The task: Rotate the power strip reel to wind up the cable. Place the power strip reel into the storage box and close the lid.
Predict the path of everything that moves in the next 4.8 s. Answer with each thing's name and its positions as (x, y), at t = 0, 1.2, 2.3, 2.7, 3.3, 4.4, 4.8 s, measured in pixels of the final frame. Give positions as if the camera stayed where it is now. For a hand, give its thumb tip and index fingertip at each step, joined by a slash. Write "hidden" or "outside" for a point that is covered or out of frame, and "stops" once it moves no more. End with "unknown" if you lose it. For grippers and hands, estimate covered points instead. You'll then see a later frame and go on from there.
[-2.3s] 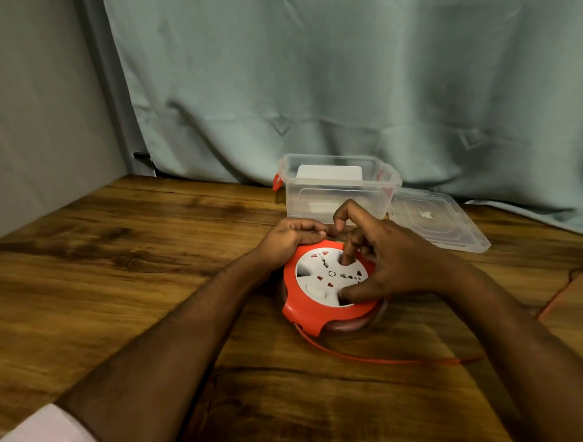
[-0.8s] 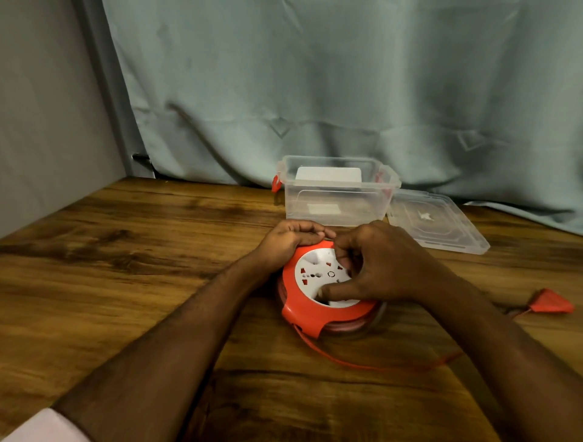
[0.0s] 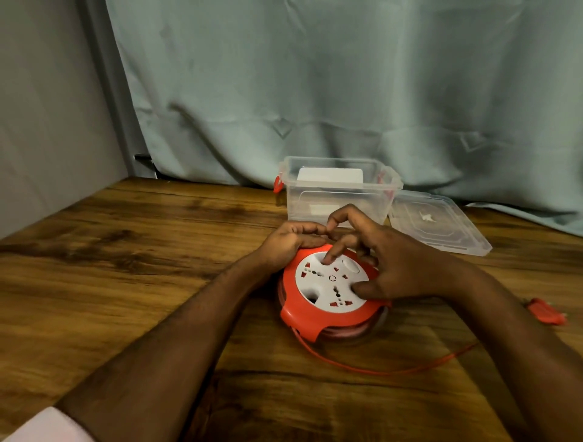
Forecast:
red and white power strip reel: (332, 288) (341, 272) (340, 276) (341, 280) (339, 286) (347, 308) (347, 315)
left hand: (323, 242)/(334, 239) (316, 225)/(323, 224) (319, 232)/(328, 231) (321, 234)/(328, 231) (328, 238)/(332, 228) (337, 260)/(341, 258) (294, 206)/(282, 178)
right hand: (352, 288)/(330, 232) (318, 278)/(350, 249) (321, 281)/(349, 257) (354, 275)/(332, 241) (336, 307)/(334, 254) (333, 259)/(361, 261) (378, 197)/(410, 170)

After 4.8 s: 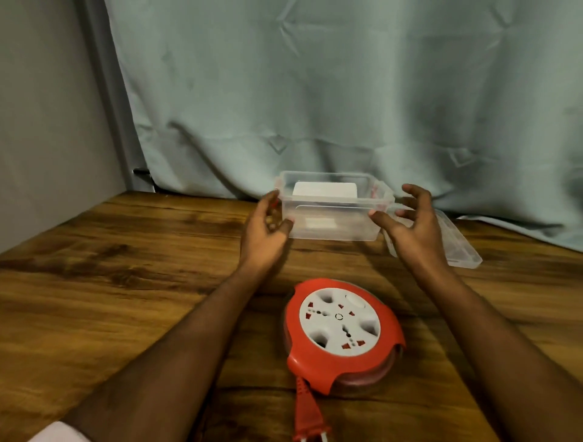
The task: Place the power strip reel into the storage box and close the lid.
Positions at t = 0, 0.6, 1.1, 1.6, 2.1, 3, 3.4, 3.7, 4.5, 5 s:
red and white power strip reel: (342, 330) (342, 330) (342, 330) (341, 329) (351, 263) (317, 238) stops
clear plastic storage box: (332, 207) (328, 228) (320, 239) (333, 243) (307, 228) (332, 249) stops
clear plastic lid: (448, 240) (448, 240) (448, 240) (448, 240) (448, 240) (448, 240) (448, 240) (429, 225) (376, 124) (334, 212)
left hand: (290, 219)/(279, 193) (263, 195)/(256, 199) (233, 198)/(239, 207) (265, 214)/(264, 198) (264, 215)/(264, 204) (253, 218)/(262, 203) (256, 216)/(264, 207) (255, 215)/(266, 208) (258, 219)/(259, 198) (260, 206)/(263, 199)
right hand: (371, 211)/(402, 185) (391, 210)/(401, 209) (397, 224)/(402, 238) (358, 323)/(363, 320) (367, 238)/(360, 195) (322, 222)/(317, 198) (366, 185)/(365, 179) (391, 255)/(397, 252) (490, 81)/(474, 89) (374, 203)/(383, 191)

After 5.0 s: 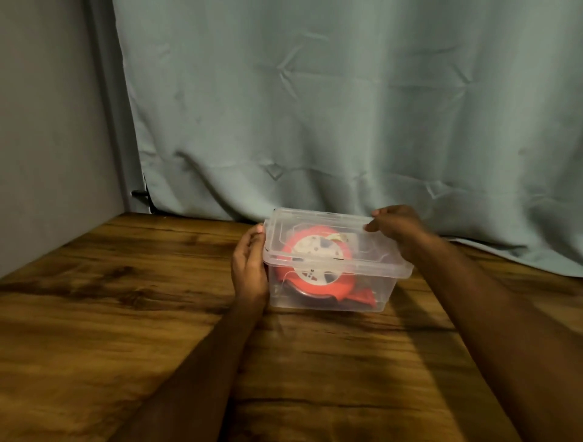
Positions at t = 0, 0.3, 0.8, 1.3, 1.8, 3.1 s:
red and white power strip reel: (317, 261) (317, 261) (317, 261) (317, 261) (317, 261) (316, 236)
clear plastic storage box: (332, 272) (331, 271) (329, 271) (329, 271) (329, 271) (327, 243)
clear plastic lid: (334, 241) (337, 242) (352, 244) (352, 248) (358, 243) (348, 200)
left hand: (263, 231)/(264, 224) (269, 235)/(278, 235) (289, 234)/(282, 228) (285, 230)/(277, 213) (286, 237)/(281, 247) (302, 229)/(291, 234)
right hand: (363, 228)/(371, 217) (361, 228)/(358, 217) (365, 226)/(356, 216) (360, 230)/(381, 243) (382, 223)/(400, 222) (357, 230)/(359, 239)

